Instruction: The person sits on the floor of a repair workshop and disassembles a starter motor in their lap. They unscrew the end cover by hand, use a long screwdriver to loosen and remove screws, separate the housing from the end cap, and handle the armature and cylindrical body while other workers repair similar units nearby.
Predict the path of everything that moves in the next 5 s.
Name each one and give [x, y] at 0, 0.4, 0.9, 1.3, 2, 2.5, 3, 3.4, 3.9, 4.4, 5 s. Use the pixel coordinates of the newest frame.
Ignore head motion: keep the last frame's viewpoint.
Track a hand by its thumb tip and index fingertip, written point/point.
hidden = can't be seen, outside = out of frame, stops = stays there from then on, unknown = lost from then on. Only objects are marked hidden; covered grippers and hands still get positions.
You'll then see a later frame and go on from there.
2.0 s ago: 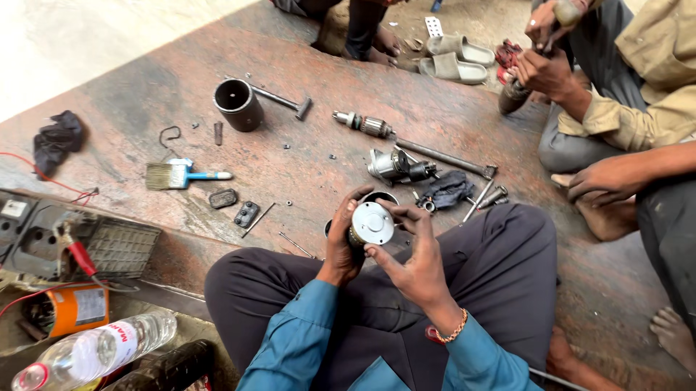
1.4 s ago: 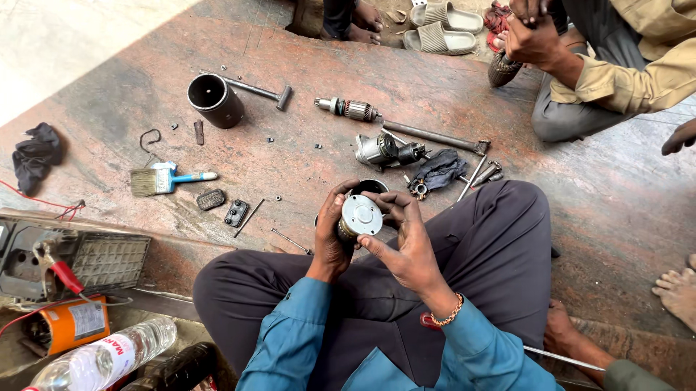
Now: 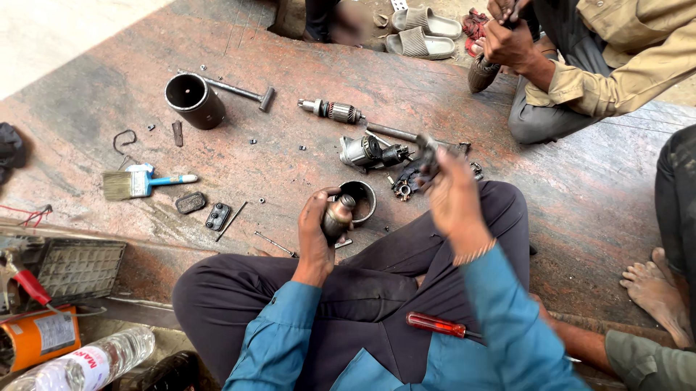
small motor armature: [338, 217] [321, 213] [345, 207] [346, 207] [345, 206] [343, 209] [362, 212] [362, 214] [362, 219] [361, 224] [360, 226]
round silver end cover: [428, 155] [437, 172] [437, 169] stops
brush holder ring with terminal lead: [402, 189] [402, 189] [402, 189] [402, 189] [405, 188] [397, 191] [382, 190] [372, 195] [374, 203] [371, 211] [365, 215]
small white sleeve: hidden hidden hidden hidden hidden hidden [380, 195] [373, 192] [376, 193] [374, 202] [370, 207]
left hand: [320, 195]/[337, 191] [304, 196]/[317, 200] [330, 190]/[344, 195] [332, 190]/[345, 195] [330, 188]/[342, 189] [328, 194]/[341, 194] [351, 197]/[359, 203] [352, 196]/[361, 202] [348, 199]/[368, 174] [341, 203]/[364, 192] [344, 215]/[362, 198]
right hand: [442, 155]/[439, 148] [426, 169]/[437, 159] [410, 162]/[404, 147] [412, 184]/[406, 177] [405, 189]/[391, 175] [387, 188]/[383, 173] [388, 190]/[395, 179] [375, 204]/[383, 193] [392, 211]/[395, 198] [381, 224]/[386, 218] [377, 233]/[381, 224]

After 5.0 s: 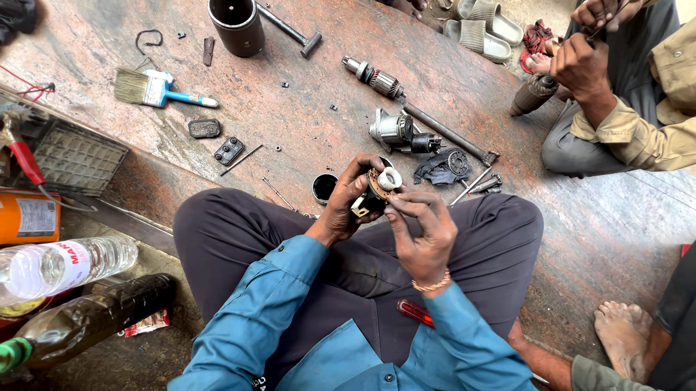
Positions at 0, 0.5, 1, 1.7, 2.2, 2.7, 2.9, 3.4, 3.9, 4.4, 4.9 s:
small motor armature: [372, 195] [380, 198] [371, 171] [377, 187] [385, 218] [378, 214] [376, 213] [374, 217] [373, 221] stops
round silver end cover: [457, 163] [458, 161] [459, 159] [468, 126] [419, 204] [424, 202] [431, 198] [408, 215] [406, 221] stops
brush holder ring with terminal lead: [381, 186] [389, 190] [382, 160] [389, 188] [400, 222] [395, 214] [393, 213] [388, 216] [386, 220] stops
small white sleeve: [389, 178] [436, 160] [430, 179] hidden hidden hidden hidden hidden hidden hidden hidden
left hand: [360, 179]/[381, 168] [368, 185]/[390, 167] [366, 169]/[381, 144] [369, 202]/[397, 170] [373, 229]/[413, 187] [371, 226]/[403, 193] [372, 226]/[399, 194] [371, 225]/[402, 190] [373, 232]/[406, 184] [379, 231]/[397, 205] [382, 238]/[394, 210]
right hand: [388, 208]/[395, 200] [436, 169]/[438, 149] [453, 143]/[458, 138] [454, 131]/[469, 111] [430, 232]/[430, 193] [428, 241]/[428, 197] [440, 236]/[431, 193] [401, 253]/[413, 188] [401, 259]/[404, 190] [404, 251]/[402, 201] [401, 260]/[397, 211]

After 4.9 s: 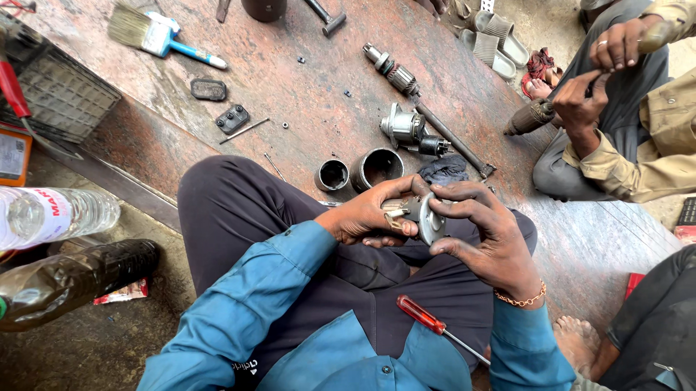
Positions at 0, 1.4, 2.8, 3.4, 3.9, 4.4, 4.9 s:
small motor armature: [401, 214] [406, 217] [377, 237] [366, 281] [376, 254] [381, 252] [385, 255]
round silver end cover: [431, 218] [436, 219] [398, 257] [381, 311] [393, 282] [400, 273] [409, 268]
brush holder ring with terminal lead: [415, 214] [422, 216] [370, 245] [364, 296] [376, 266] [380, 261] [390, 259]
small screw: hidden hidden hidden [402, 180] [424, 175] [439, 172] [416, 265]
left hand: [417, 231]/[426, 205] [422, 242]/[432, 213] [357, 283]/[413, 235] [329, 312]/[398, 301] [350, 290]/[402, 269] [369, 290]/[404, 261] [381, 290]/[405, 256]
right hand: [431, 255]/[434, 206] [438, 252]/[437, 208] [398, 304]/[412, 241] [459, 167]/[457, 157] [392, 214]/[405, 200] [438, 172]/[443, 166] [425, 271]/[429, 253]

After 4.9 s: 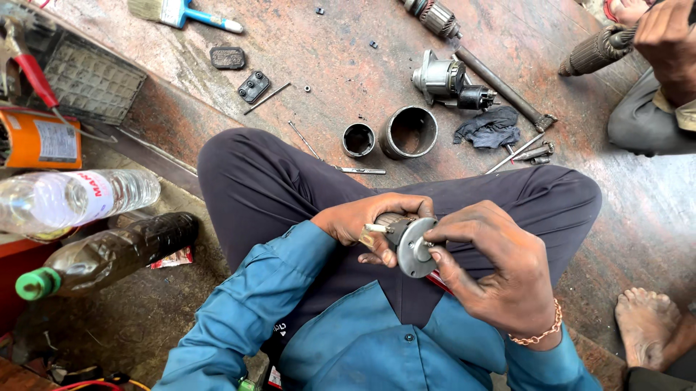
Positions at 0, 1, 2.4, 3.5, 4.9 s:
small motor armature: [396, 231] [404, 224] [387, 201] [397, 189] [397, 192]
round silver end cover: [420, 248] [432, 229] [415, 204] [423, 188] [427, 193]
brush holder ring with terminal lead: [401, 236] [419, 225] [399, 202] [409, 188] [410, 191]
long red-handled screwdriver: [462, 298] [462, 298] hidden hidden [474, 305]
small screw: [427, 244] [434, 228] hidden hidden [429, 203]
left hand: [389, 268]/[420, 232] [414, 249]/[428, 221] [405, 221]/[402, 201] [417, 210]/[420, 182] [419, 218]/[423, 179]
right hand: [435, 252]/[438, 234] [441, 235]/[445, 222] [434, 212]/[435, 197] [426, 186]/[431, 177] [469, 312]/[476, 299]

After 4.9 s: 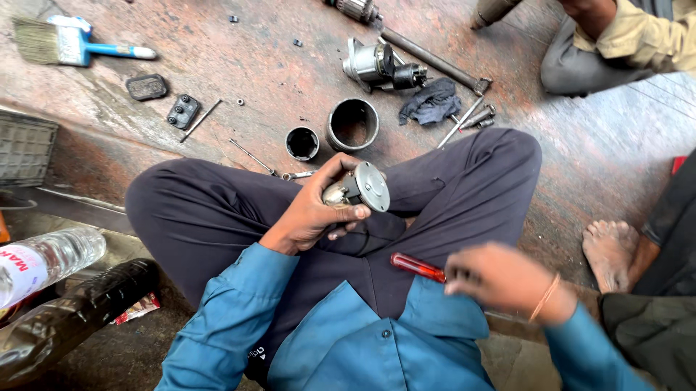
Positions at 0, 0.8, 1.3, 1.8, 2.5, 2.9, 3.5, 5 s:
small motor armature: [344, 192] [360, 209] [363, 215] [363, 217] [361, 215] stops
round silver end cover: [372, 187] [389, 208] [392, 218] [392, 220] [390, 217] stops
brush holder ring with terminal lead: [356, 189] [375, 208] [377, 216] [378, 218] [376, 215] stops
long red-handled screwdriver: [451, 279] [631, 240] [593, 210] [584, 203] [580, 201] [580, 199] [580, 199] [561, 184]
small screw: [380, 194] [394, 218] [399, 228] [393, 218] [391, 217] [392, 215] [392, 217] [392, 211]
left hand: [368, 213]/[367, 174] [380, 238]/[395, 182] [380, 247]/[400, 194] [381, 249]/[401, 196] [380, 248]/[399, 193] [379, 247]/[398, 191] [380, 247]/[398, 191] [378, 239]/[396, 189]
right hand: [443, 288]/[448, 274] [646, 241]/[633, 219] [601, 207]/[619, 207] [588, 199]/[603, 197] [587, 200]/[598, 197] [589, 196]/[601, 195] [588, 195]/[598, 194] [525, 186]/[523, 179]

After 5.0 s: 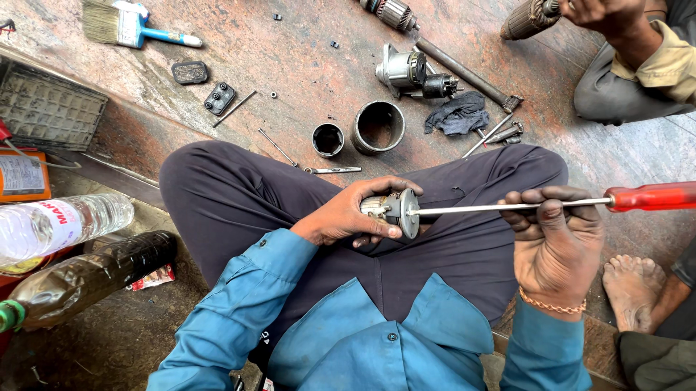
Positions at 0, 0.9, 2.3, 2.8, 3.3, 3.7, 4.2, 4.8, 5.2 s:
round silver end cover: [409, 214] [411, 218] [414, 215] [399, 185] [405, 187] [400, 186] [396, 180] [402, 185] [408, 196]
brush holder ring with terminal lead: [396, 211] [400, 214] [402, 211] [388, 186] [396, 190] [391, 188] [387, 185] [391, 188] [397, 196]
long red-handled screwdriver: [587, 202] [579, 198] [584, 183] [536, 216] [433, 286] hidden hidden hidden hidden
left hand: [396, 238]/[418, 192] [402, 239]/[419, 199] [404, 232]/[422, 197] [389, 183]/[399, 182] [389, 187]/[406, 181] [390, 186]/[396, 184] [387, 184]/[391, 184] [396, 192]/[401, 176] [401, 203]/[413, 165]
right hand: [550, 202]/[549, 195] [538, 188]/[536, 197] [504, 190]/[507, 186] [509, 250]/[504, 252] [431, 227]/[446, 182] [403, 209]/[403, 167] [401, 204]/[399, 166] [407, 209]/[407, 169] [411, 218]/[411, 181]

